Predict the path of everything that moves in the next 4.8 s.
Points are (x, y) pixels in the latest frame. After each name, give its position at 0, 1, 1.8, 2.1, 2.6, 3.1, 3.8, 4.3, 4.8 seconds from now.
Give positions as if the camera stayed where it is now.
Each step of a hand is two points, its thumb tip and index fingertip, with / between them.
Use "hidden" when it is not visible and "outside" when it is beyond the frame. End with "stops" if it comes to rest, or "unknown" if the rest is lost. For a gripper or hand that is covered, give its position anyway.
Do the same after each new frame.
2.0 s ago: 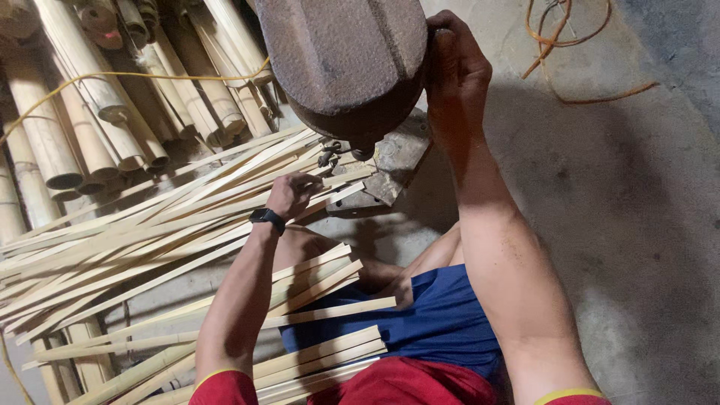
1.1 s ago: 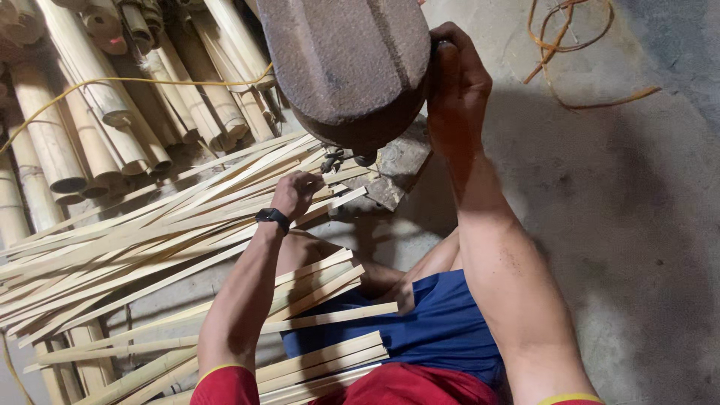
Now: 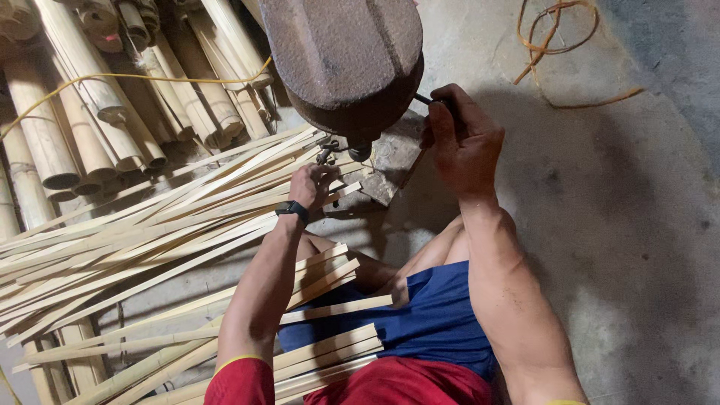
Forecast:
drill press feed lever: (431, 102) (427, 71) (428, 83) (424, 87) (421, 62) (423, 69) (432, 111) (422, 127) (421, 61)
thin bamboo strip: (186, 219) (166, 213) hidden hidden hidden hidden hidden hidden hidden
thin bamboo strip: hidden hidden (181, 215) (176, 211) (176, 213) (162, 213) (149, 218) (157, 215) (156, 215)
left hand: (333, 175)/(335, 169) (299, 180)/(310, 168) (331, 194)/(337, 189) (325, 188)/(329, 179) (329, 184)/(332, 177) (332, 183)/(333, 177) (335, 185)/(338, 180) (330, 184)/(337, 179) (314, 181)/(325, 176)
right hand: (435, 105)/(430, 103) (425, 49)/(415, 59) (428, 69)/(424, 70) (427, 72)/(424, 75) (421, 44)/(410, 48) (425, 49)/(411, 60) (435, 103)/(427, 110) (430, 129)/(420, 131) (419, 38)/(405, 43)

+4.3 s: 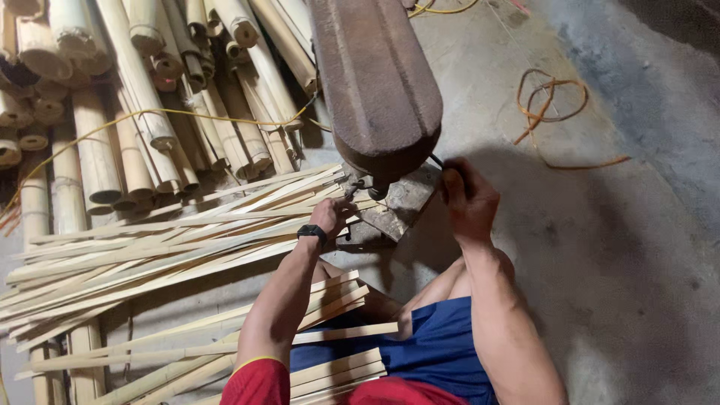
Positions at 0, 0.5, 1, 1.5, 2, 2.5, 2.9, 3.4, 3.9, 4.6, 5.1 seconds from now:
drill press feed lever: (442, 164) (443, 113) (442, 121) (438, 122) (439, 121) (440, 126) (439, 151) (439, 159) (440, 152) (436, 113) (436, 117)
thin bamboo strip: hidden hidden (203, 331) (213, 302) (235, 261) (212, 263) (207, 263) (210, 265) (208, 266) (190, 243) (190, 243)
left hand: (347, 212)/(354, 208) (333, 208)/(343, 205) (330, 276)/(331, 268) (325, 240)/(330, 235) (347, 215)/(343, 213) (350, 215)/(348, 212) (347, 215)/(346, 214) (348, 215)/(347, 213) (349, 215)/(348, 212) (324, 253)/(318, 244) (323, 271)/(323, 269)
right hand: (449, 166)/(439, 168) (443, 96)/(431, 99) (443, 102)/(429, 113) (440, 106)/(432, 114) (441, 108)/(431, 114) (439, 110)/(431, 120) (442, 145)/(437, 143) (445, 159)/(437, 158) (450, 148)/(435, 154) (435, 90)/(429, 97) (435, 98)/(428, 109)

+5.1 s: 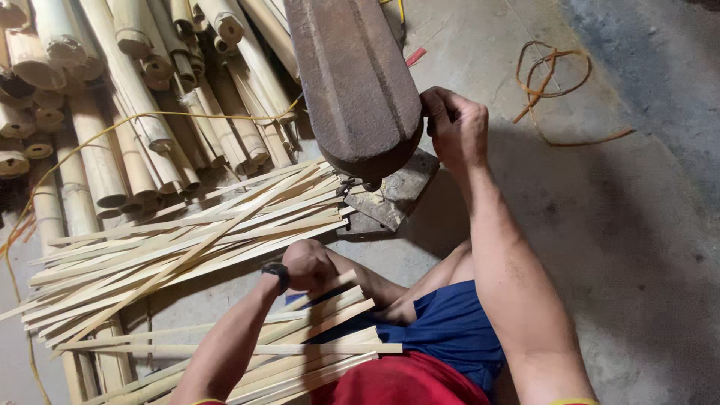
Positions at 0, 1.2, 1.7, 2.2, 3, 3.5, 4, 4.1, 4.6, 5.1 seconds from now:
drill press feed lever: (426, 110) (429, 114) (427, 118) (425, 107) (427, 139) (427, 149) (427, 140) (428, 119) (426, 111) (427, 120)
thin bamboo strip: (219, 343) (218, 275) (216, 253) (214, 250) (209, 251) (207, 254) (208, 255) (209, 255) (201, 274) hidden
thin bamboo strip: hidden (230, 307) (230, 307) (230, 307) (230, 307) (230, 307) (230, 307) (230, 307) (227, 307) (209, 278)
left hand: (327, 266)/(327, 264) (333, 229)/(335, 223) (344, 206)/(340, 202) (342, 207)/(341, 202) (347, 206)/(345, 202) (346, 207)/(346, 200) (346, 206)/(345, 201) (346, 207)/(344, 201) (363, 249)/(363, 245) (347, 206)/(340, 203)
right hand: (424, 92)/(418, 102) (428, 97)/(420, 104) (426, 102)/(420, 108) (421, 92)/(417, 92) (429, 131)/(424, 132) (432, 150)/(429, 154) (432, 132)/(424, 135) (433, 106)/(421, 111) (425, 92)/(418, 99) (427, 105)/(420, 111)

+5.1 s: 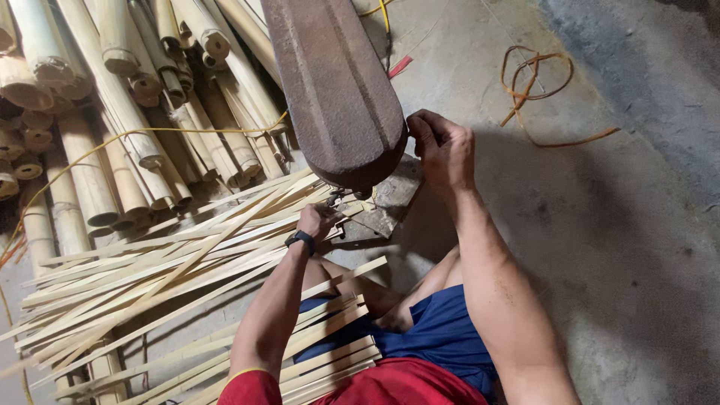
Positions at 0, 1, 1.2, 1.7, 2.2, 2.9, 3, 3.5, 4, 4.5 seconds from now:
drill press feed lever: (412, 132) (414, 149) (416, 158) (416, 165) (410, 119) (409, 123) (409, 123) (409, 126) (414, 142) (418, 155)
thin bamboo strip: (202, 295) (195, 251) (195, 252) (198, 252) (171, 252) hidden hidden hidden hidden hidden
thin bamboo strip: (219, 334) (219, 334) (219, 334) (219, 334) (219, 334) (201, 270) (199, 268) (199, 264) stops
left hand: (340, 216)/(333, 214) (347, 208)/(331, 208) (346, 208)/(331, 208) (346, 208)/(332, 208) (306, 208)/(298, 202) (342, 213)/(333, 211) (344, 211)/(337, 210) (347, 210)/(335, 205) stops
right hand: (411, 117)/(405, 123) (419, 143)/(411, 145) (419, 156)/(414, 161) (420, 166)/(415, 164) (408, 99)/(401, 108) (408, 105)/(403, 109) (406, 106)/(402, 110) (409, 108)/(403, 114) (417, 132)/(412, 134) (421, 155)/(418, 153)

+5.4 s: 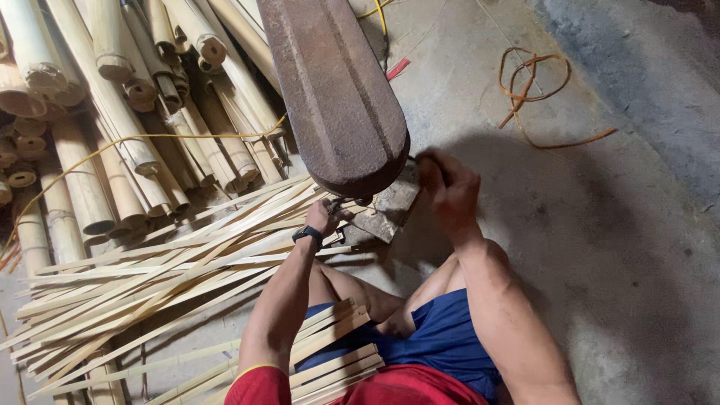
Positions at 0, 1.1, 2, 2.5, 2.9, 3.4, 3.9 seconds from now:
drill press feed lever: (417, 161) (407, 122) (410, 126) (412, 134) (421, 156) (421, 162) (421, 168)
thin bamboo strip: (197, 270) (175, 272) hidden hidden hidden hidden hidden
thin bamboo strip: hidden (218, 337) (193, 273) stops
left hand: (349, 213)/(333, 211) (330, 257)/(330, 252) (340, 215)/(333, 213) (342, 217)/(342, 211) stops
right hand: (425, 159)/(418, 157) (404, 104)/(399, 110) (406, 109)/(403, 116) (416, 120)/(407, 123) (425, 157)/(420, 152) (427, 167)/(421, 164) (426, 175)/(423, 169)

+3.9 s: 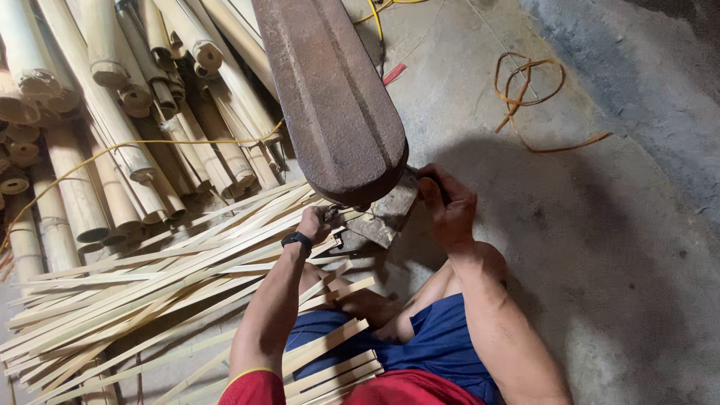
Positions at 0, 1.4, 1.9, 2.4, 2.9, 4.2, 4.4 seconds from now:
drill press feed lever: (417, 173) (405, 134) (405, 137) (408, 140) (410, 163) (394, 117) (398, 119)
thin bamboo strip: hidden (193, 279) (192, 276) (193, 276) (191, 275) (184, 290) (175, 271)
left hand: (339, 221)/(336, 216) (334, 218)/(327, 218) (335, 214)/(325, 216) (335, 213)/(328, 214) (334, 212)/(329, 212) (331, 225)/(323, 225) (300, 234)/(296, 229)
right hand: (423, 180)/(419, 175) (405, 118)/(401, 118) (404, 123)/(401, 124) (408, 126)/(401, 131) (415, 164)/(410, 163) (392, 100)/(390, 101) (395, 104)/(393, 108)

